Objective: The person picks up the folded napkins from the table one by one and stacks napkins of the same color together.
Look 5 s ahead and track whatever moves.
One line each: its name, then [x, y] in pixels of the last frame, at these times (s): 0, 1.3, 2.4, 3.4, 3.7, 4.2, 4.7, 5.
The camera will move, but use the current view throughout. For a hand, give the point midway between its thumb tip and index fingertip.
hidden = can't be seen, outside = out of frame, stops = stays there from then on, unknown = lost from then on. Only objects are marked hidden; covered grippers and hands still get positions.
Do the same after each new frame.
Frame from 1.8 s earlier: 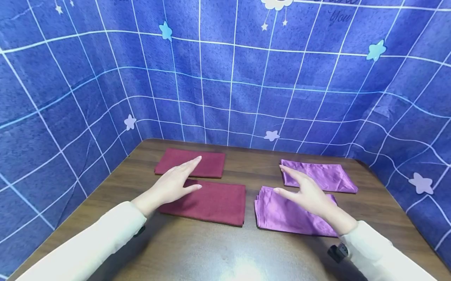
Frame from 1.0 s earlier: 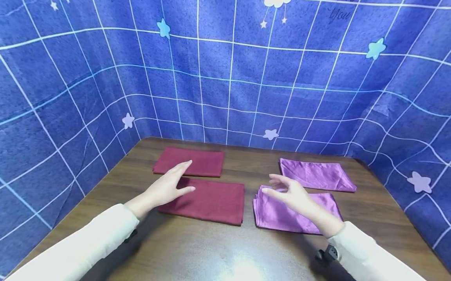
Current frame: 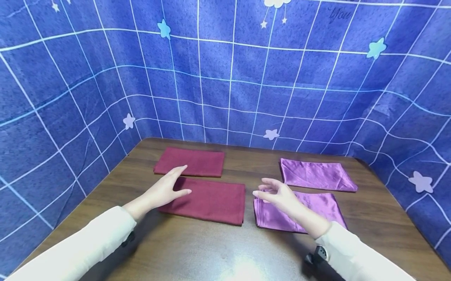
folded burgundy napkin: [204, 201] [204, 201] [204, 201] [203, 201] [204, 199] [206, 195] [207, 190] [206, 187]
left hand: [183, 178] [174, 183] [167, 188] [165, 192] [166, 189] [167, 185] [168, 182] [167, 179]
right hand: [254, 186] [242, 196] [237, 199] [236, 199] [237, 195] [239, 195] [240, 189] [240, 186]

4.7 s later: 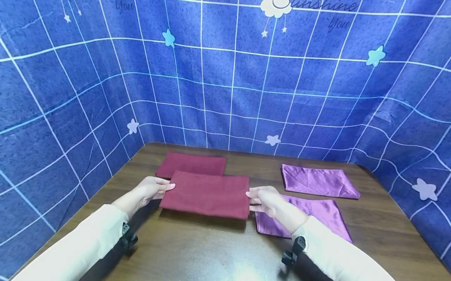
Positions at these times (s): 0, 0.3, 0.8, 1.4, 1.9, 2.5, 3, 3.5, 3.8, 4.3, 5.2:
folded burgundy napkin: [208, 194] [207, 191] [205, 186] [203, 184] [204, 183] [202, 179] [201, 174] [198, 169] [197, 166] [197, 160] [193, 153]
left hand: [170, 186] [168, 183] [165, 178] [162, 176] [164, 174] [163, 170] [162, 166] [160, 160] [160, 158] [160, 151] [156, 146]
right hand: [241, 193] [241, 190] [240, 186] [238, 184] [240, 183] [237, 180] [235, 174] [231, 170] [230, 168] [229, 162] [223, 154]

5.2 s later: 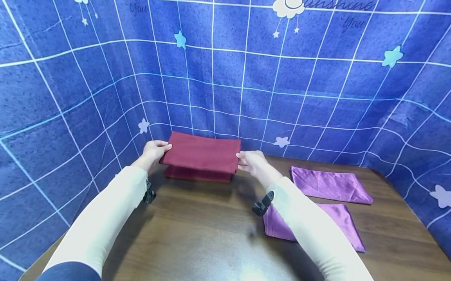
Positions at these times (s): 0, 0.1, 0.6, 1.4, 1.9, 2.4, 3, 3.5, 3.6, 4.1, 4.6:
folded burgundy napkin: [202, 153] [202, 152] [201, 151] [200, 150] [199, 151] [200, 153] [201, 159] [202, 160] [202, 162] stops
left hand: [166, 146] [165, 145] [165, 144] [164, 144] [165, 144] [166, 145] [169, 149] [169, 151] [169, 152] [169, 155] [169, 157]
right hand: [232, 154] [232, 153] [231, 153] [228, 153] [227, 155] [227, 157] [228, 160] [227, 162] stops

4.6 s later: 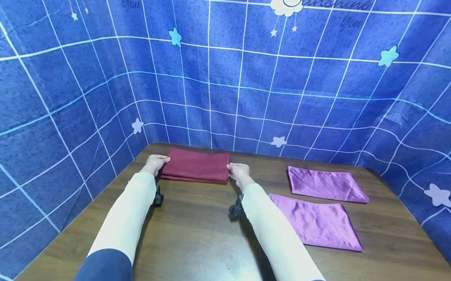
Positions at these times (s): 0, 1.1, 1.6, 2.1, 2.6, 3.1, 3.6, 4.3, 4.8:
right hand: [222, 165] [222, 165] [223, 167] [225, 167] [226, 167] [231, 164] [233, 162] [239, 160] [242, 161]

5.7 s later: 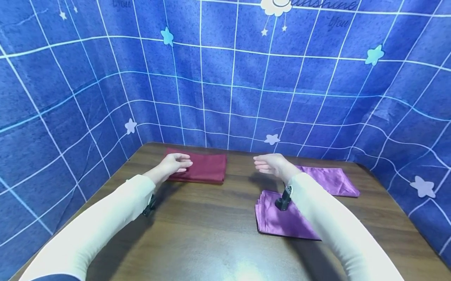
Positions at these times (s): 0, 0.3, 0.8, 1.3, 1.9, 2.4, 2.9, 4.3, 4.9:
left hand: [186, 161] [194, 164] [201, 164] [212, 167] [221, 175] [229, 179] [235, 181] [251, 205] [257, 206]
right hand: [251, 159] [259, 157] [273, 157] [283, 160] [298, 170] [314, 177] [325, 184] [336, 202] [332, 211]

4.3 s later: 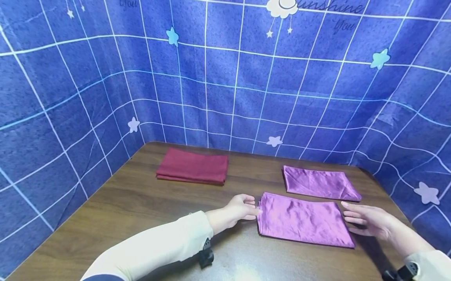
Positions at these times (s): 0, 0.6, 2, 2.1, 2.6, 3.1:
folded purple satin napkin: [302, 219] [303, 219] [302, 221] [302, 220] [301, 216] [302, 210]
left hand: [253, 207] [258, 208] [265, 214] [264, 214] [262, 211] [259, 202]
right hand: [338, 206] [335, 214] [328, 218] [329, 218] [330, 216] [330, 211]

